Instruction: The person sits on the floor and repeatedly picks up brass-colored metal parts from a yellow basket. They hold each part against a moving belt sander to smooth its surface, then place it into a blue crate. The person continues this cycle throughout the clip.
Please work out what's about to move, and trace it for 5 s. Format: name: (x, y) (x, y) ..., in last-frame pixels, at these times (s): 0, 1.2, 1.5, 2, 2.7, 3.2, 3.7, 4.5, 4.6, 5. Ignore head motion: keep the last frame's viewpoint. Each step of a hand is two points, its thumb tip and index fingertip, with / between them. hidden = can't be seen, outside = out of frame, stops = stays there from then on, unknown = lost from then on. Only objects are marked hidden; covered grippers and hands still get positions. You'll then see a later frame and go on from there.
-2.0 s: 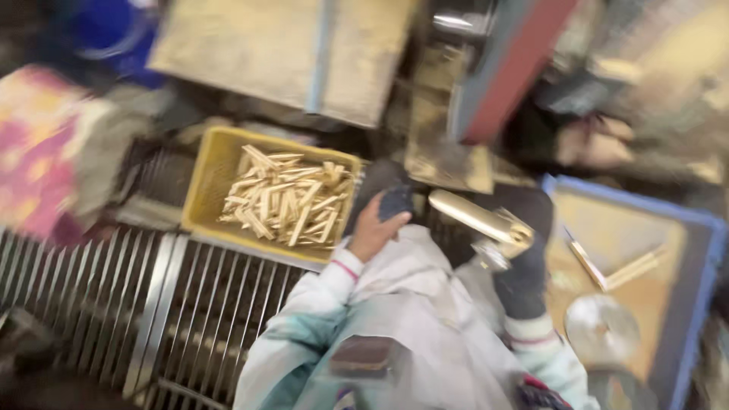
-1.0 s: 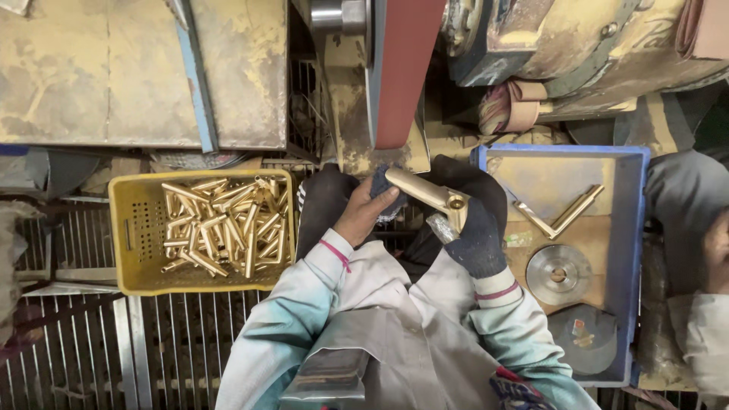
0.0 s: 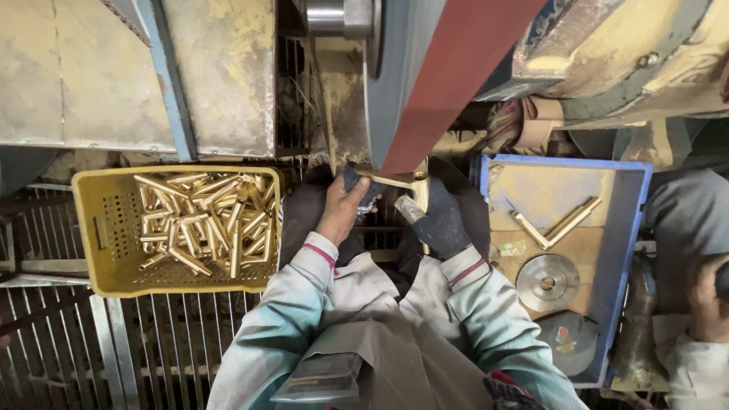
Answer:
brass L-shaped lever handle: (403, 182) (430, 186) (403, 179) (421, 181) (419, 182) (410, 176) (434, 179) (441, 275) (441, 278) (437, 243)
dark blue cloth pad: (362, 187) (388, 189) (359, 181) (377, 183) (376, 183) (358, 176) (392, 186) (358, 300) (359, 307) (367, 257)
left hand: (368, 175)/(371, 171) (396, 177)/(399, 172) (366, 166)/(368, 163) (387, 171)/(389, 165) (384, 171)/(386, 163) (370, 162)/(371, 160) (404, 179)/(404, 167) (390, 323)/(382, 277) (391, 327)/(385, 283) (387, 275)/(381, 232)
right hand: (400, 202)/(416, 185) (423, 208)/(435, 199) (393, 193)/(402, 185) (412, 200)/(421, 191) (407, 195)/(417, 188) (391, 186)/(400, 187) (429, 207)/(438, 194) (444, 279)/(460, 234) (445, 282)/(463, 236) (435, 272)/(458, 230)

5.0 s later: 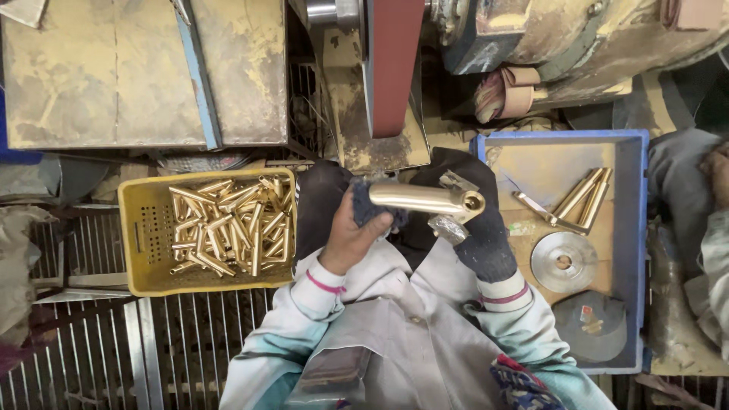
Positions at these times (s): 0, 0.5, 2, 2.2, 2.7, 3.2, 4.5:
brass L-shaped lever handle: (435, 200) (425, 154) (415, 231) (408, 223) (326, 207) (231, 271) hidden
dark blue cloth pad: (368, 205) (381, 162) (345, 246) (337, 254) (279, 264) (231, 292) (313, 201)
left hand: (386, 217)/(380, 184) (385, 153)/(390, 149) (359, 257)/(349, 228) (351, 269)/(333, 231) (279, 252)/(278, 243) (213, 277)/(214, 280) (327, 211)/(297, 184)
right hand: (434, 220)/(450, 178) (417, 172)/(434, 150) (435, 197)/(406, 190) (412, 200)/(389, 197) (315, 228)/(302, 219) (325, 230)/(313, 221) (376, 220)/(367, 202)

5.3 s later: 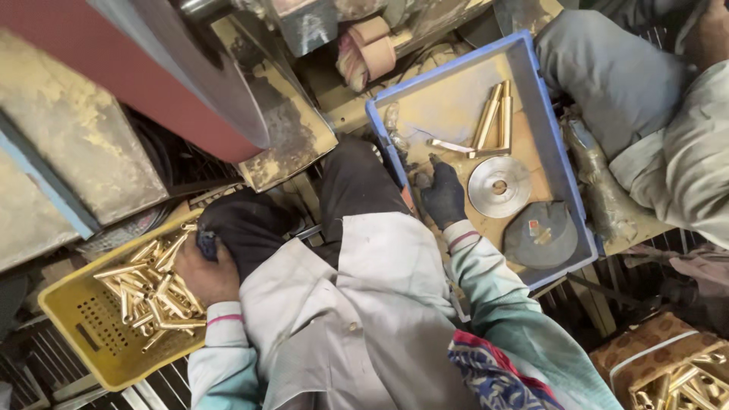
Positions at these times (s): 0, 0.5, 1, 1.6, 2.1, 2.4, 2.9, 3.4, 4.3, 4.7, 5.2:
brass L-shaped lever handle: (480, 137) (488, 124) (465, 126) (388, 206) (312, 246) (301, 228) (293, 198) (309, 216) (303, 201) (303, 220) (295, 241)
dark blue cloth pad: (207, 244) (202, 244) (196, 239) (301, 249) (279, 252) (272, 244) (271, 221) (286, 242) (279, 227) (253, 235) (252, 254)
left hand: (219, 238)/(191, 229) (215, 237)/(189, 230) (210, 230)/(183, 223) (299, 249)/(297, 234) (279, 258)/(271, 239) (269, 238)/(266, 225) (256, 201)/(260, 194) (271, 222)/(277, 219) (259, 207)/(264, 205) (257, 242)/(248, 219) (256, 266)/(244, 237)
right hand: (418, 170)/(429, 144) (446, 130)/(444, 127) (474, 123)/(479, 108) (415, 176)/(397, 163) (306, 265)/(291, 238) (293, 237)/(281, 217) (273, 188)/(271, 175) (281, 198)/(279, 186) (267, 177)/(267, 176) (299, 243)/(279, 209) (303, 268)/(278, 234)

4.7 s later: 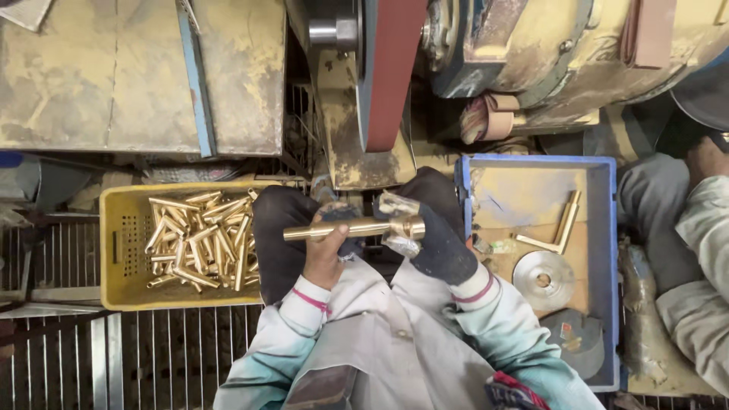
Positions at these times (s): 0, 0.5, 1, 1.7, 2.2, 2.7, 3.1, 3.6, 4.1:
brass L-shaped lever handle: (378, 228) (369, 244) (367, 260) (375, 231) (372, 210) (367, 188) (365, 177) (357, 164) (366, 194)
dark blue cloth pad: (342, 219) (339, 232) (339, 255) (352, 248) (349, 226) (348, 205) (348, 196) (348, 185) (347, 216)
left hand: (345, 225)/(342, 205) (341, 242)/(337, 216) (342, 262)/(341, 242) (349, 229)/(350, 223) (343, 203)/(343, 203) (339, 180)/(343, 180) (339, 169)/(344, 172) (338, 155)/(344, 158) (334, 189)/(336, 188)
right hand: (389, 238)/(393, 203) (388, 258)/(386, 220) (381, 260)/(379, 228) (394, 197)/(377, 191) (375, 206)/(376, 182) (387, 168)/(367, 170) (384, 164)/(374, 172) (366, 153)/(364, 156) (380, 187)/(371, 186)

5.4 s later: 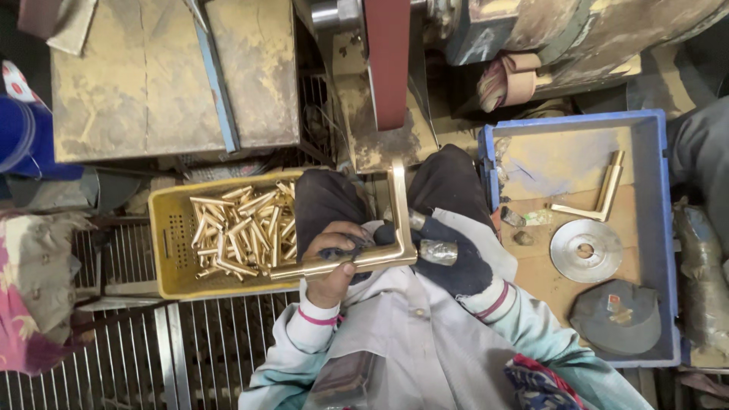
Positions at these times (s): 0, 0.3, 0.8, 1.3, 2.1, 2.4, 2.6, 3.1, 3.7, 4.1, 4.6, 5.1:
brass L-shaped lever handle: (385, 256) (391, 275) (390, 277) (392, 243) (389, 166) (386, 157) (384, 152) (391, 177) (412, 209) (435, 193) (415, 192) (407, 169)
dark blue cloth pad: (351, 249) (352, 261) (351, 262) (363, 254) (369, 188) (367, 181) (367, 177) (372, 202) (396, 232) (322, 226) (343, 210) (364, 199)
left hand: (355, 264)/(351, 244) (360, 280)/(359, 258) (357, 280)/(359, 259) (361, 244)/(362, 231) (358, 163)/(360, 161) (358, 154)/(360, 154) (357, 150)/(361, 150) (360, 171)/(365, 168) (417, 250)/(407, 232) (334, 228)/(311, 206) (348, 202)/(349, 186) (387, 202)/(370, 179)
right hand: (423, 233)/(406, 208) (445, 208)/(414, 195) (459, 197)/(418, 193) (406, 224)/(397, 202) (395, 158)/(394, 150) (404, 136)/(388, 145) (399, 131)/(387, 141) (411, 169)/(390, 169) (401, 242)/(384, 228) (424, 200)/(415, 185) (410, 213)/(403, 181) (403, 183)/(396, 163)

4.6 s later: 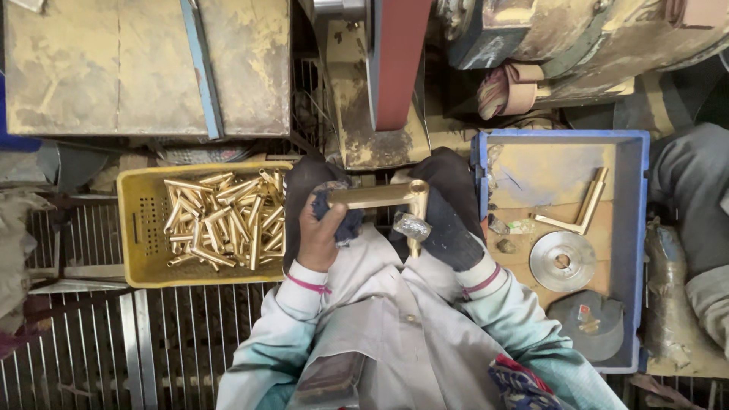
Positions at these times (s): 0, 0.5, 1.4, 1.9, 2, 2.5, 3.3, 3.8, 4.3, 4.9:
brass L-shaped lever handle: (410, 198) (403, 173) (399, 151) (402, 156) (401, 156) (415, 159) (412, 228) (403, 159) (405, 150) (405, 145)
dark blue cloth pad: (335, 212) (357, 201) (347, 168) (355, 165) (359, 162) (371, 163) (307, 218) (337, 169) (341, 156) (343, 151)
left hand: (341, 205)/(342, 187) (380, 207)/(365, 181) (357, 162)/(347, 152) (334, 128)/(345, 128) (336, 123)/(350, 127) (346, 133)/(366, 128) (331, 228)/(314, 205) (355, 171)/(345, 153) (350, 147)/(347, 143) (350, 136)/(348, 129)
right hand: (404, 220)/(399, 186) (397, 186)/(391, 165) (385, 168)/(386, 145) (385, 168)/(397, 149) (384, 167)/(398, 152) (396, 174)/(407, 139) (410, 234)/(421, 195) (398, 178)/(405, 153) (390, 164)/(392, 147) (388, 157)/(390, 144)

